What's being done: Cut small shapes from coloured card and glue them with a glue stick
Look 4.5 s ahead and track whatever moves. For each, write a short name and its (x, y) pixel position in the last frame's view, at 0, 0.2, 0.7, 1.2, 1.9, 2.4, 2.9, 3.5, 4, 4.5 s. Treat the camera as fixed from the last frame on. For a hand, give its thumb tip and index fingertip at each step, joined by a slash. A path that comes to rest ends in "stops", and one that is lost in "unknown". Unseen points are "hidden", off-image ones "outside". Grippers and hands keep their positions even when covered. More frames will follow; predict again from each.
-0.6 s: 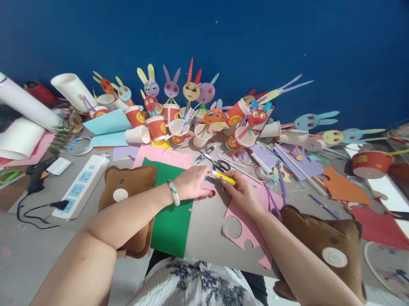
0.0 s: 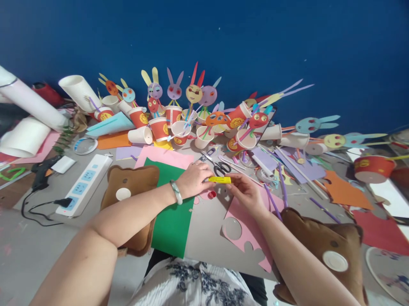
yellow glue stick: (220, 179) (221, 179) (222, 180) (220, 183) (238, 173) (231, 178) (226, 177) (226, 176) (222, 180) (225, 181)
left hand: (217, 185)/(214, 180) (218, 184)/(215, 179) (222, 184)/(217, 178) (223, 188)/(214, 182) (221, 190)/(213, 182) (219, 214)/(212, 187) stops
right hand: (226, 185)/(225, 176) (229, 184)/(227, 176) (233, 178)/(231, 187) (230, 177)/(230, 200) (239, 174)/(236, 174) (227, 178)/(228, 176) (222, 177)/(223, 176) (223, 177)/(224, 174) (219, 182)/(219, 178) (222, 183)/(222, 179)

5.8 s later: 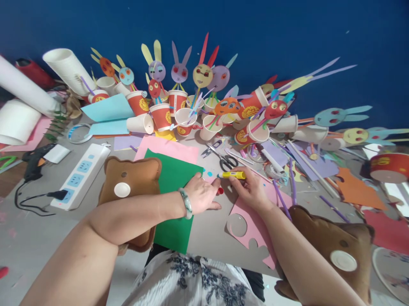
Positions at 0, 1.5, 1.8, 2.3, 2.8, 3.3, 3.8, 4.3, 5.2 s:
yellow glue stick: (234, 174) (225, 172) (220, 174) (221, 175) (223, 173) (241, 164) (242, 172) (238, 176) (237, 174)
left hand: (222, 207)/(218, 183) (219, 203)/(208, 181) (218, 204)/(208, 183) (218, 202)/(207, 179) (216, 199)/(206, 179) (207, 178)/(204, 177) (208, 173)/(208, 172) (208, 171)/(206, 173) (208, 172)/(209, 170)
right hand: (229, 177)/(230, 172) (222, 175)/(221, 170) (219, 177)/(218, 172) (220, 177)/(219, 173) (222, 175)/(222, 171) (243, 167)/(241, 164) (232, 174)/(236, 173) (226, 174)/(225, 178) (226, 172)/(224, 176)

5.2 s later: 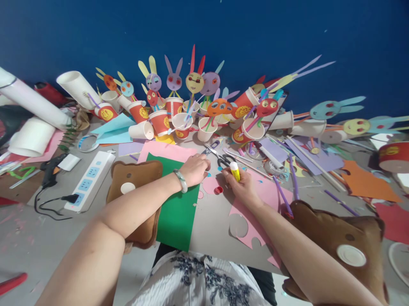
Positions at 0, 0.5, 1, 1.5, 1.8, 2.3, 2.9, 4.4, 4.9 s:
yellow glue stick: (235, 172) (232, 171) (231, 164) (227, 165) (228, 166) (227, 174) (227, 182) (222, 173) (223, 175)
left hand: (208, 172)/(208, 170) (208, 168)/(207, 171) (208, 169)/(210, 170) (208, 170)/(208, 170) (207, 169)/(208, 171) (209, 169)/(207, 175) (216, 173)/(210, 177) (208, 179)/(205, 181) (207, 181)/(204, 182)
right hand: (224, 170)/(223, 175) (222, 171)/(224, 175) (224, 167)/(224, 168) (223, 168)/(225, 172) (224, 169)/(225, 172) (217, 176)/(218, 178) (218, 180)/(215, 181) (213, 178)/(215, 181) (214, 179)/(219, 186)

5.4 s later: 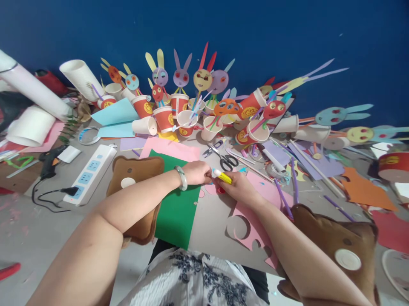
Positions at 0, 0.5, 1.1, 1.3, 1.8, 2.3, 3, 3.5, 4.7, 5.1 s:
left hand: (210, 182)/(207, 182) (211, 182)/(207, 183) (209, 181)/(208, 182) (209, 181)/(208, 183) (209, 181)/(207, 177) (209, 182)/(207, 177) (209, 180)/(207, 178) (214, 178)/(210, 179) (202, 199)/(212, 185) (203, 202)/(211, 187)

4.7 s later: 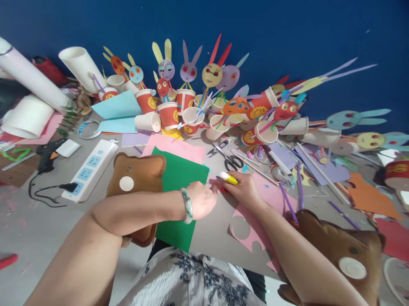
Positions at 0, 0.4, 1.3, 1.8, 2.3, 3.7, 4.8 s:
yellow glue stick: (229, 178) (229, 178) (217, 188) (243, 173) (219, 189) (217, 191) (226, 184)
left hand: (206, 200)/(216, 186) (206, 203)/(215, 188) (208, 210)/(212, 195) (208, 211)/(217, 188) (215, 214)/(213, 199) (221, 221)/(210, 205) (223, 215)/(212, 182)
right hand: (223, 182)/(226, 186) (224, 183)/(226, 186) (218, 187)/(217, 187) (231, 176)/(233, 182) (220, 183)/(220, 184) (220, 185)/(218, 187) (222, 186)/(225, 192)

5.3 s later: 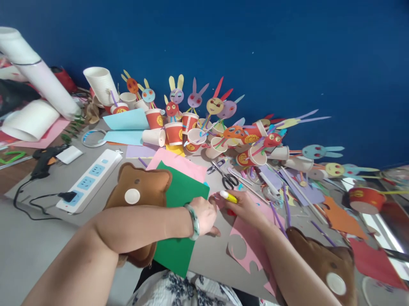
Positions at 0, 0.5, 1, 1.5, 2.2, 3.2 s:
yellow glue stick: (229, 197) (293, 176) (263, 162) (278, 164) (246, 156) (243, 166)
round pink card cutout: (215, 199) (217, 200) (218, 196) (218, 187) (218, 189) (217, 190)
small blue card circle: hidden (213, 198) (214, 194) (214, 184) stops
left hand: (223, 235)/(212, 198) (225, 229)/(215, 196) (229, 226)/(218, 196) (227, 223)/(218, 191) (227, 223)/(216, 198) (225, 224)/(217, 196)
right hand: (225, 200)/(226, 205) (271, 173)/(270, 174) (256, 164)/(257, 166) (268, 166)/(271, 169) (243, 159)/(243, 160) (244, 169)/(238, 165)

